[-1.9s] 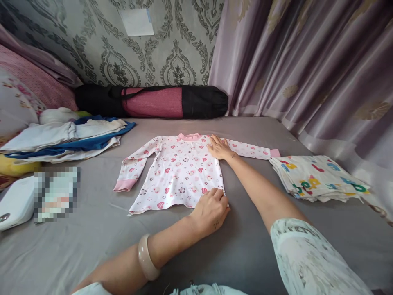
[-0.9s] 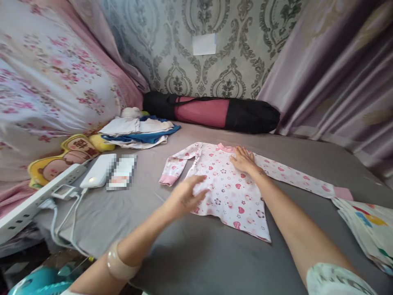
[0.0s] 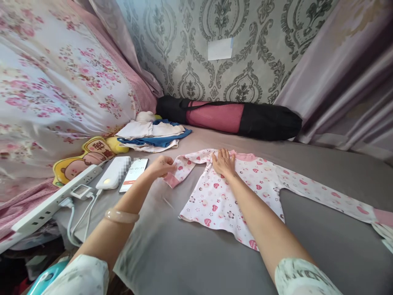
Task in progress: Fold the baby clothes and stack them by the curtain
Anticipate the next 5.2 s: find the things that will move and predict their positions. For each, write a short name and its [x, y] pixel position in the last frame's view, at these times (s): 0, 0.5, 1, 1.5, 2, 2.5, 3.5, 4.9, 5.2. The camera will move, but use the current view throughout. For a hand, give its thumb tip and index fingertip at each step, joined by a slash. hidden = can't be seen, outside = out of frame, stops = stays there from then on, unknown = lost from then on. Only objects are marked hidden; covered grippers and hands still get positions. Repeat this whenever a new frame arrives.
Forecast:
left hand: [178, 169]/[174, 170] [170, 142]/[171, 140] [166, 150]/[164, 145] [164, 145]/[167, 142] [209, 156]/[210, 152] [181, 153]/[183, 147] [206, 167]/[202, 168] [205, 177]/[200, 169] [201, 204]/[200, 187]

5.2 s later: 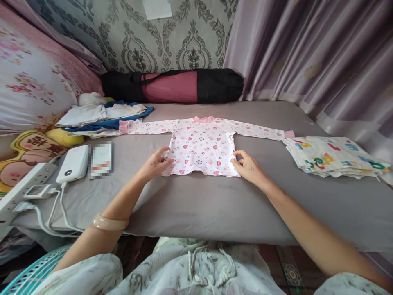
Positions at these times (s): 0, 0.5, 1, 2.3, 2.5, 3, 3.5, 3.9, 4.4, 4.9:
left hand: [174, 160]/[171, 150] [168, 166]/[169, 164] [188, 157]/[191, 153] [194, 136]/[190, 129] [195, 132]/[189, 126] [196, 125]/[192, 120] [203, 126]/[201, 120] stops
right hand: [233, 160]/[232, 156] [232, 168]/[231, 166] [214, 159]/[208, 157] [211, 138]/[217, 131] [211, 134]/[216, 128] [207, 126]/[213, 120] [206, 126]/[209, 119] [211, 120]/[212, 116] [229, 125]/[230, 122] [261, 118]/[260, 114]

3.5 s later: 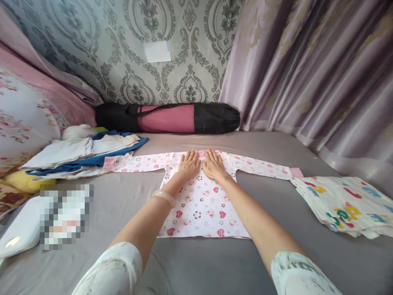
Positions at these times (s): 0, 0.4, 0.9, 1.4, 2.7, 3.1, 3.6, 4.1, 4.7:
left hand: [200, 161]/[198, 153] [200, 161]/[198, 152] [200, 161]/[197, 153] [199, 161]/[196, 153] [199, 161]/[197, 153] [207, 161]/[208, 156] [234, 165]/[233, 158] [241, 169]/[234, 156] [203, 153]/[201, 149]
right hand: [204, 161]/[206, 152] [209, 155]/[209, 149] [229, 160]/[229, 155] [263, 154]/[261, 148] [285, 167]/[282, 167] [282, 150]/[282, 150] [296, 147]/[298, 146] [292, 139]/[292, 141] [270, 142]/[272, 141]

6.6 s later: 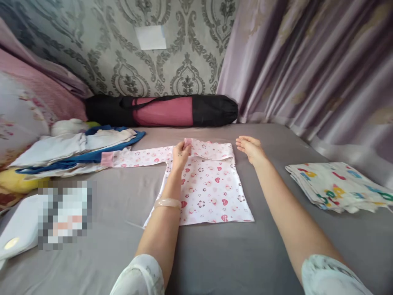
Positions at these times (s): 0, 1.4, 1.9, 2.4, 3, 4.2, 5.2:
left hand: [191, 145]/[191, 146] [184, 154]/[179, 149] [193, 155]/[187, 150] [182, 152]/[180, 146] [169, 145]/[169, 142] [135, 159]/[126, 156] [117, 151]/[110, 152]
right hand: [239, 140]/[238, 139] [213, 152]/[219, 145] [207, 152]/[212, 144] [199, 153]/[201, 146] [182, 156]/[182, 147] [169, 156]/[169, 149] [166, 157]/[169, 149]

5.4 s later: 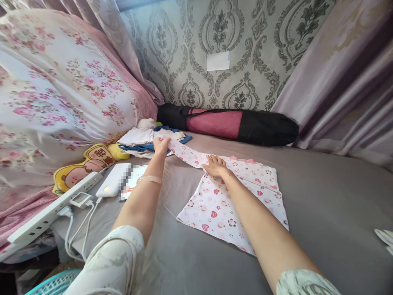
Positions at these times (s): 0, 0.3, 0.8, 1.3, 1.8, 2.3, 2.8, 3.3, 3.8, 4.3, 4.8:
right hand: [203, 164]/[208, 157] [201, 165]/[207, 156] [236, 156]/[226, 155] [258, 160]/[245, 163] [251, 166]/[251, 162] [265, 170]/[265, 167] [271, 177]/[270, 172] [266, 172]/[267, 164] [236, 174]/[234, 163] [237, 172]/[237, 163] [241, 172]/[245, 165]

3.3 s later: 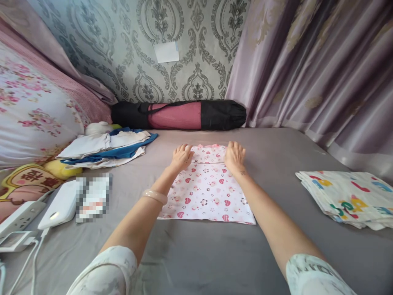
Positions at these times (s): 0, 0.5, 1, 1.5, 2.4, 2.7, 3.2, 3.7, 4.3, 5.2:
left hand: [192, 153]/[193, 147] [200, 157]/[201, 150] [200, 156]/[199, 148] [199, 156]/[195, 150] [194, 154]/[190, 148] [194, 154]/[190, 148] [180, 173]/[175, 160] [170, 202]/[168, 185] [164, 219]/[171, 204] [173, 176]/[171, 181]
right hand: [226, 151]/[227, 144] [203, 159]/[201, 150] [204, 157]/[204, 149] [208, 156]/[211, 149] [219, 155]/[223, 148] [220, 154]/[223, 148] [232, 179]/[229, 167] [248, 219]/[239, 203] [257, 223]/[239, 216] [242, 184]/[239, 180]

